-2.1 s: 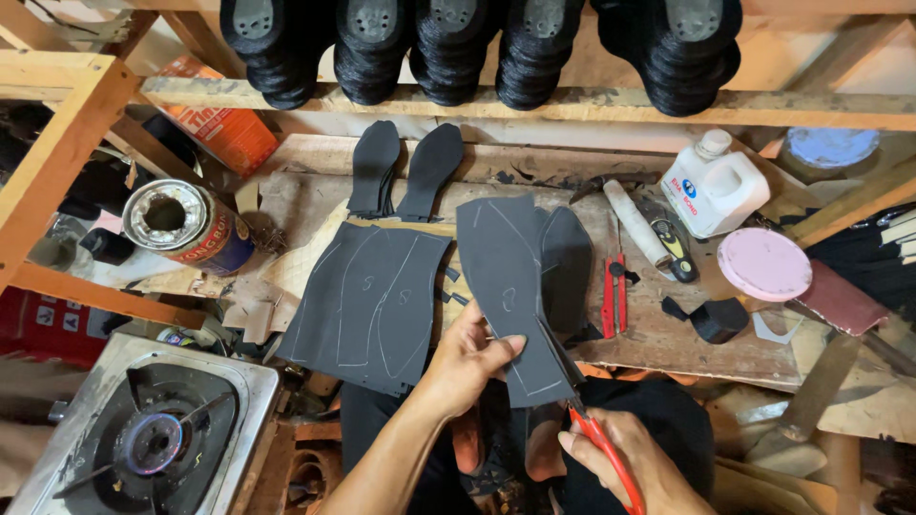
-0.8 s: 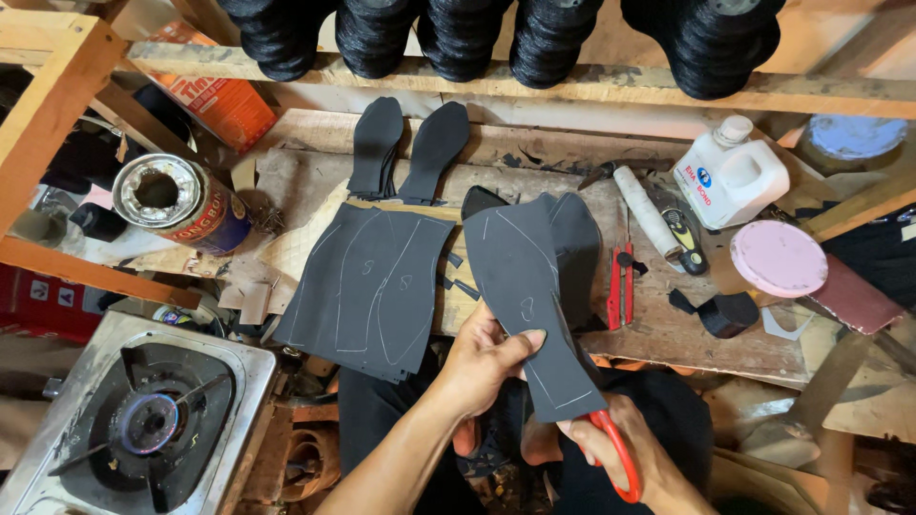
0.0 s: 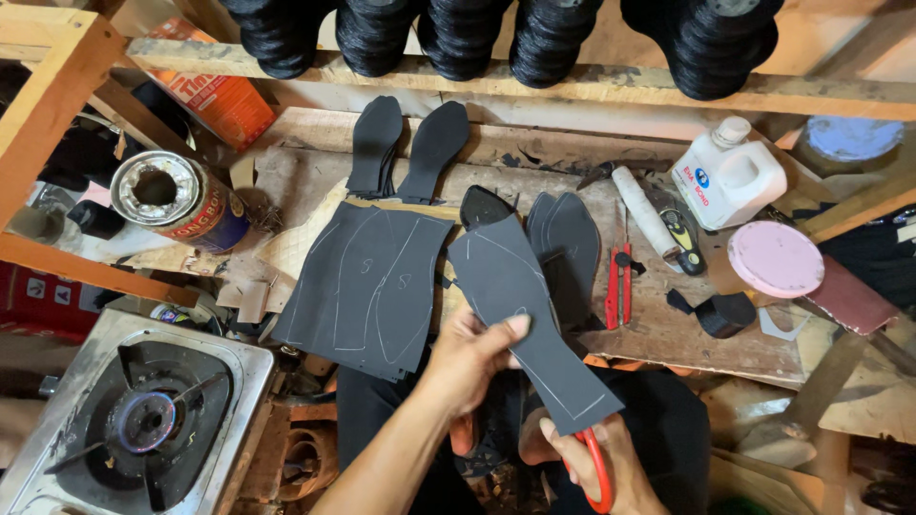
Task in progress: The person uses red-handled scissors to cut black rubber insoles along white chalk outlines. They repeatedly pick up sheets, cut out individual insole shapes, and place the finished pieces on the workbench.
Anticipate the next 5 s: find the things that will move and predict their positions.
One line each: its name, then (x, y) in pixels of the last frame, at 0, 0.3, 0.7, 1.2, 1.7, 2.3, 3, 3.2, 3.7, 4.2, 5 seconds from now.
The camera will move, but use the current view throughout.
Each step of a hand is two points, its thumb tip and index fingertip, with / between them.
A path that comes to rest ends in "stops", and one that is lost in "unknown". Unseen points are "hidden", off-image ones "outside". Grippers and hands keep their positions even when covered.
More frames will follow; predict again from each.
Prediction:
red-handled scissors: (595, 461) (589, 465) (593, 470) (567, 406) (563, 389) (572, 358) (574, 368) (575, 371) (563, 393) (569, 406) (568, 408)
black rubber insole piece marked 8: (527, 320) (532, 334) (526, 337) (514, 346) (513, 359) (513, 335) (517, 342) (519, 348) (509, 374) (509, 385) (510, 397)
left hand: (525, 328)/(522, 304) (528, 334)/(519, 301) (522, 338)/(516, 302) (503, 317)/(496, 272) (509, 328)/(505, 279) (514, 303)/(514, 261) (518, 292)/(517, 264) (519, 295)/(518, 269) (515, 317)/(514, 291) (515, 330)/(518, 302) (515, 342)/(520, 312)
right hand: (547, 424)/(553, 420) (547, 400)/(550, 413) (546, 416)/(551, 423) (552, 422)/(550, 434) (549, 413)/(546, 418) (555, 375)/(554, 381) (558, 389)/(573, 410) (560, 394)/(572, 414) (547, 413)/(559, 434) (553, 425)/(561, 442) (555, 428)/(567, 448)

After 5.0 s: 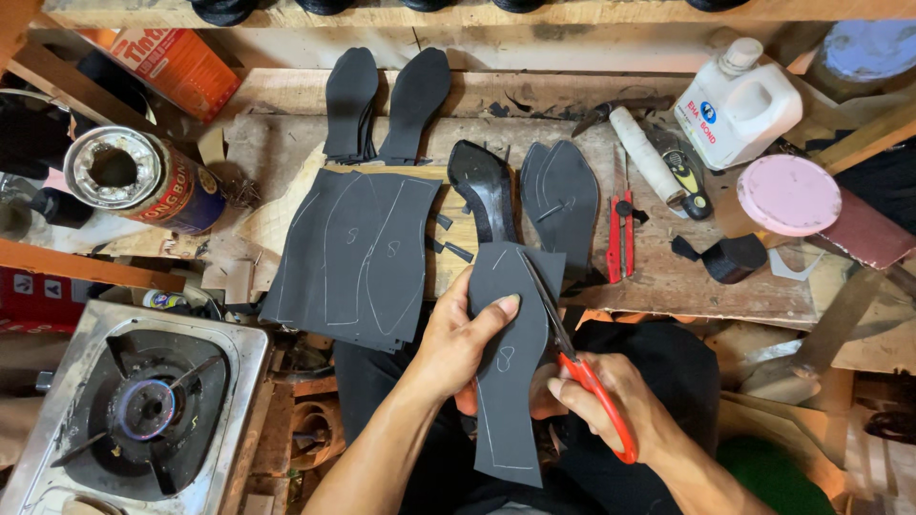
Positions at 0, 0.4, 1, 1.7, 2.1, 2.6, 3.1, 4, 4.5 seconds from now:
red-handled scissors: (571, 363) (569, 353) (567, 355) (564, 353) (574, 358) (598, 385) (570, 348) (572, 362) (581, 375)
black rubber insole piece marked 8: (510, 358) (513, 372) (492, 367) (486, 385) (474, 390) (456, 406) (449, 294) (435, 282) (441, 277)
left hand: (511, 301)/(515, 268) (521, 314)/(524, 281) (511, 315)/(517, 289) (516, 336)/(527, 304) (511, 348)/(526, 311) (495, 364)/(519, 338) (526, 307)/(519, 282) (505, 305)/(504, 291) (507, 311)/(508, 299)
right hand: (558, 385)/(571, 403) (555, 376)/(542, 374) (559, 382)/(560, 405) (553, 377)/(554, 388) (569, 394)/(573, 400) (610, 427)/(612, 421) (549, 370)/(550, 381) (564, 396)/(566, 403) (573, 402)/(583, 406)

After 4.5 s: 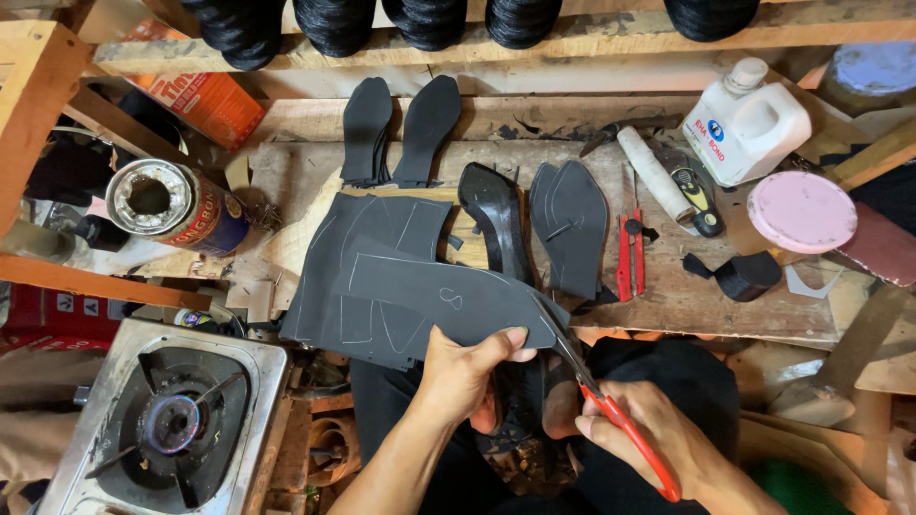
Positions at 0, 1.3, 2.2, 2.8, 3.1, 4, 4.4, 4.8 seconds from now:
red-handled scissors: (594, 395) (582, 390) (579, 384) (588, 394) (584, 403) (583, 395) (583, 405) (584, 389)
black rubber insole piece marked 8: (452, 298) (474, 299) (498, 299) (499, 310) (494, 321) (516, 345) (514, 352) (534, 377)
left hand: (517, 331)/(518, 319) (529, 352)/(531, 339) (523, 335)/(498, 274) (523, 348)/(505, 286) (500, 322)/(489, 274) (522, 349)/(512, 292) (510, 331)/(502, 280) (524, 340)/(517, 286)
right hand: (586, 423)/(597, 427) (571, 415)/(563, 422) (565, 408)/(565, 418) (579, 422)/(564, 427) (573, 426)/(575, 434) (568, 415)/(546, 402) (567, 423)/(569, 424) (555, 394)/(554, 398)

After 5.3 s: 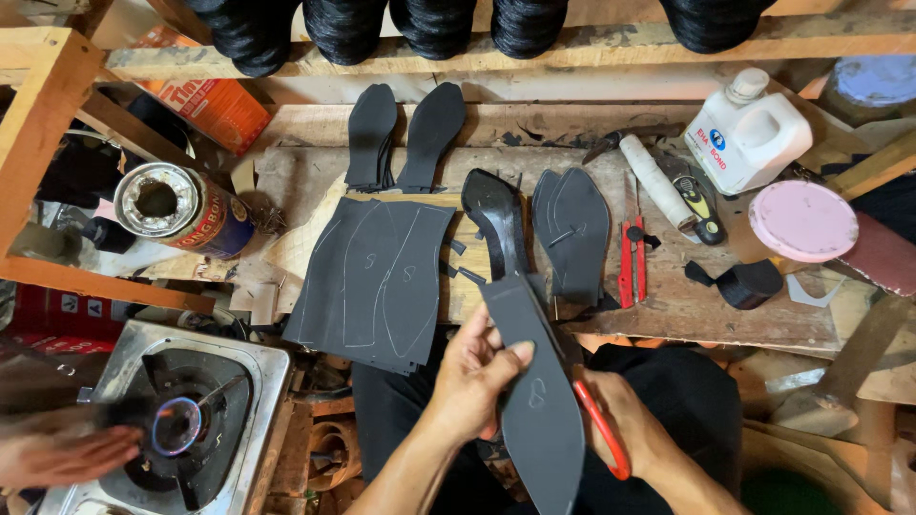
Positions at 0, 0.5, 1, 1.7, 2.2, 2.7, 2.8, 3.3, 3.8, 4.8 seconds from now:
red-handled scissors: (582, 392) (569, 342) (581, 350) (590, 364) (583, 388) (660, 321) (670, 300) (644, 240) (663, 248) (667, 244)
black rubber insole piece marked 8: (537, 388) (505, 344) (465, 354) (468, 362) (459, 386) (555, 200) (594, 234) (594, 234) (594, 234) (561, 196)
left hand: (527, 350)/(520, 294) (505, 294)/(514, 267) (513, 310)/(523, 314) (510, 322)/(524, 321) (505, 350)/(510, 345) (513, 253)/(499, 217) (547, 270)/(527, 235) (535, 260)/(538, 231) (537, 293)/(542, 275) (597, 268)/(591, 233)
right hand: (559, 397)/(557, 402) (559, 360)/(577, 370) (574, 384)/(589, 382) (581, 391)/(603, 393) (578, 410)/(611, 415) (636, 339)/(649, 361) (643, 318)/(656, 338) (625, 253)/(635, 249) (637, 256)/(643, 260) (637, 252)/(647, 258)

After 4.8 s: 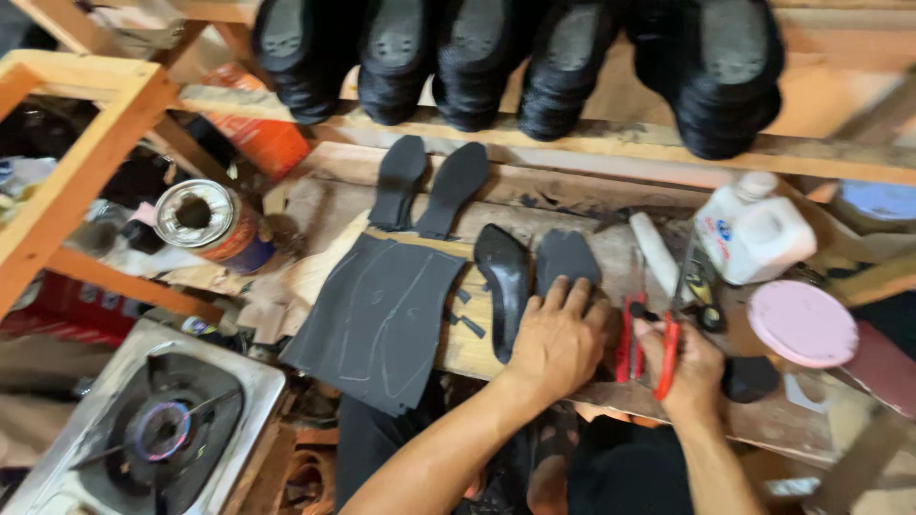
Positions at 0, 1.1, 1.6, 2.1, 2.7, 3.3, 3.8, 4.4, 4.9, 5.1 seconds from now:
red-handled scissors: (671, 323) (671, 321) (630, 336) (646, 330) (548, 424) (552, 426) (556, 436) stops
black rubber sheet with two chalk outlines: (392, 320) (412, 286) (521, 361) (527, 341) (472, 260) (489, 273) (486, 275) (490, 280) (506, 301) (506, 302)
left hand: (599, 338)/(596, 303) (362, 318)/(381, 258) (476, 385)/(490, 383) (491, 413)/(503, 351) (476, 337)/(464, 287) (492, 347)/(483, 300) (491, 349)/(482, 301) (482, 337)/(470, 291) (499, 354)/(489, 313) (498, 356)/(489, 311)
right hand: (641, 327)/(650, 334) (640, 325)/(649, 333) (596, 362)/(581, 356) (605, 359)/(602, 340) (535, 456)/(542, 450) (537, 451)/(544, 454) (540, 455)/(557, 470) (542, 454)/(569, 474) (537, 453)/(550, 466) (539, 455)/(558, 476)

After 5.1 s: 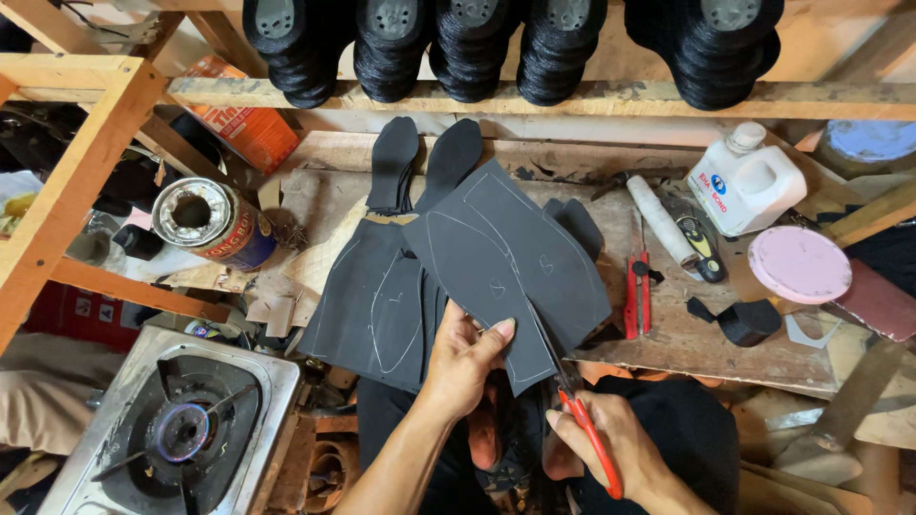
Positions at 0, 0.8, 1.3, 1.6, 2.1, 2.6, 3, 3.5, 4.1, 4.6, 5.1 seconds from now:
red-handled scissors: (571, 399) (575, 391) (575, 403) (571, 404) (563, 390) (562, 386) (564, 383) (563, 382) (565, 388) stops
black rubber sheet with two chalk outlines: (511, 272) (525, 290) (526, 299) (520, 302) (527, 313) (529, 317) (530, 322) (527, 326) (528, 333) (527, 342) (526, 350)
left hand: (509, 325)/(495, 282) (506, 328)/(500, 296) (519, 338)/(519, 307) (485, 300)/(470, 264) (495, 309)/(481, 267) (497, 315)/(485, 272) (501, 321)/(489, 276) (501, 326)/(493, 281) (501, 332)/(496, 287) (504, 341)/(499, 287) (509, 348)/(503, 288)
right hand: (555, 416)/(574, 435) (562, 415)/(589, 441) (546, 408)/(546, 402) (542, 401)/(553, 429) (541, 400)/(540, 400) (540, 401)/(539, 405) (551, 402)/(548, 409) (551, 412)/(543, 404) (556, 409)/(559, 416) (559, 410)/(559, 426) (563, 409)/(553, 417)

